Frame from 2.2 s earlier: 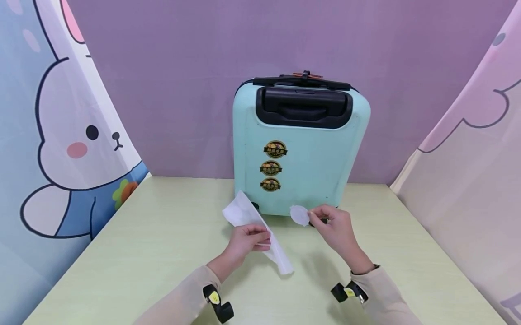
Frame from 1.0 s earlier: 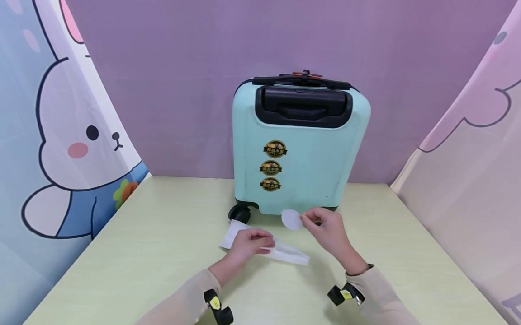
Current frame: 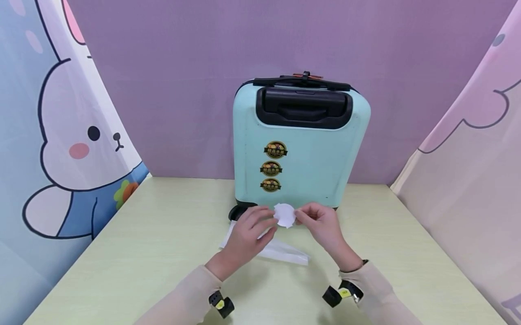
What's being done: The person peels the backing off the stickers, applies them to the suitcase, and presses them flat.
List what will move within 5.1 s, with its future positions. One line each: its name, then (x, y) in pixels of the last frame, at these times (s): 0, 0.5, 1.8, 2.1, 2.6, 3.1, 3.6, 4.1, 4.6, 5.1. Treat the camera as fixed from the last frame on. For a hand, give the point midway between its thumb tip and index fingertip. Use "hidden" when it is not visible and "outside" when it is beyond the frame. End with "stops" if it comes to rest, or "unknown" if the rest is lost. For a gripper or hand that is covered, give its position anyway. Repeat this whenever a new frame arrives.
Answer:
round black and gold sticker: (285, 215) (282, 217) (282, 219) (283, 223) (279, 221) (280, 215) (279, 210) (277, 202) stops
left hand: (275, 224) (278, 228) (271, 227) (271, 231) (267, 226) (268, 220) (267, 212) (265, 208) (267, 206) (271, 206)
right hand: (294, 215) (292, 216) (291, 226) (293, 231) (300, 224) (300, 219) (298, 210) (290, 205) stops

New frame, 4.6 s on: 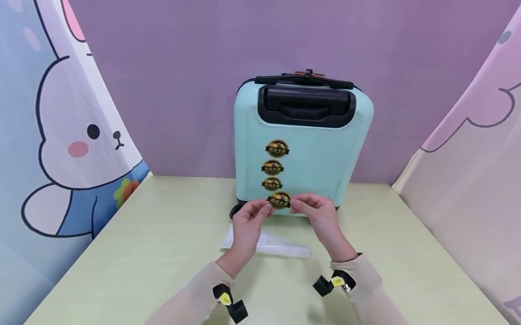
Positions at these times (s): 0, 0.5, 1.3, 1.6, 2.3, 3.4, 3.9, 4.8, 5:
round black and gold sticker: (279, 200) (281, 200) (290, 192) (294, 187) (300, 172) (308, 149) (307, 145) stops
left hand: (269, 205) (273, 205) (282, 196) (286, 192) (293, 177) (300, 159) stops
right hand: (291, 202) (291, 202) (300, 193) (303, 186) (310, 170) (319, 146) (317, 141) stops

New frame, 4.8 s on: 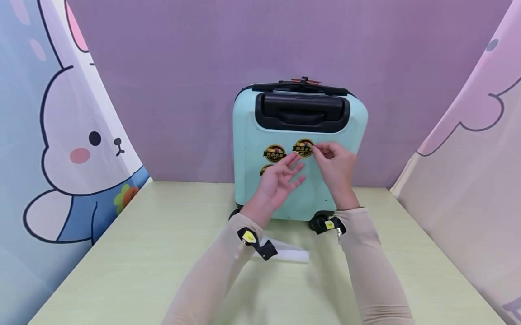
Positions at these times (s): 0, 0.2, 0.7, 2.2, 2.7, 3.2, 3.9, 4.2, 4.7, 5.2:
left hand: (293, 161) (294, 161) (294, 160) (274, 164) (272, 152) (269, 152) (260, 156) (256, 160) (251, 181) (247, 209)
right hand: (313, 146) (313, 146) (313, 147) (306, 136) (299, 139) (311, 143) (341, 144) (344, 146) (336, 164) (318, 189)

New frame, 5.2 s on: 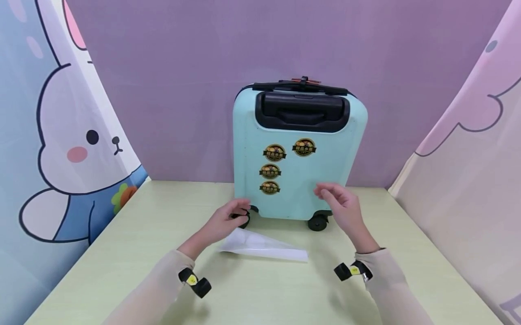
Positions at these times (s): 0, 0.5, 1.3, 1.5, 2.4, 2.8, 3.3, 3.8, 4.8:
white sticker backing sheet: (264, 247) (264, 247) (264, 247) (264, 247) (262, 238) (264, 235) (267, 237) (266, 241) (267, 245)
round black and gold sticker: hidden hidden hidden hidden (241, 250) (251, 245) (262, 242) (268, 239) (269, 239)
left hand: (246, 209) (233, 233) (217, 252) (217, 253) (232, 250) (242, 244) (254, 241) (261, 242) (265, 242)
right hand: (318, 189) (303, 221) (296, 250) (295, 254) (284, 254) (279, 248) (272, 239) (267, 240) (269, 243)

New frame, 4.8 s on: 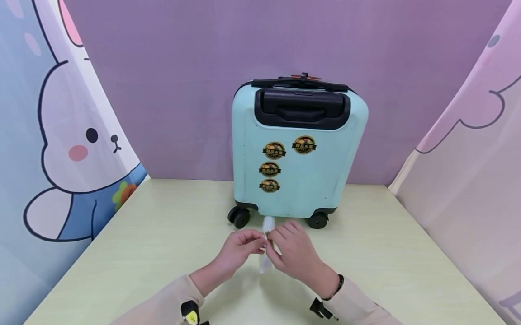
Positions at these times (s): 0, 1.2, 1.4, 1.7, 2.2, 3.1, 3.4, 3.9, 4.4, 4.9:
round black and gold sticker: (269, 237) (270, 237) (271, 238) (272, 239) (275, 242) (278, 241) (279, 240) (282, 238) (286, 237) (292, 238)
left hand: (265, 241) (266, 241) (266, 241) (265, 241) (263, 243) (255, 246) (250, 247) (242, 248) (232, 252) (224, 250)
right hand: (268, 242) (273, 242) (274, 242) (275, 241) (277, 242) (283, 239) (286, 237) (289, 236) (294, 235) (300, 234)

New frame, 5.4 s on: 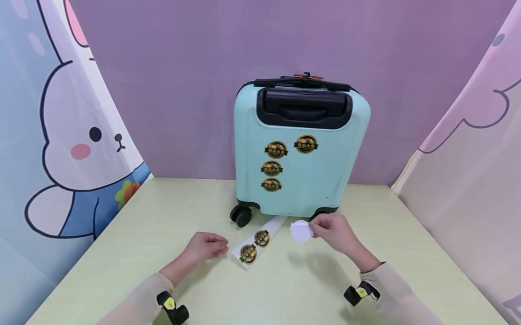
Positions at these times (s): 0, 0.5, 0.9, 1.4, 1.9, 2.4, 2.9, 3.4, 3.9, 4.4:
round black and gold sticker: (301, 231) (304, 224) (300, 220) (292, 224) (282, 238) (278, 242) (277, 241) (275, 236) (274, 231) (274, 224)
left hand: (225, 245) (240, 242) (253, 241) (265, 234) (270, 234) (271, 237) (269, 236) (265, 230) (263, 226) (263, 220)
right hand: (309, 229) (312, 223) (306, 220) (299, 226) (290, 243) (287, 252) (287, 253) (292, 246) (294, 235) (294, 224)

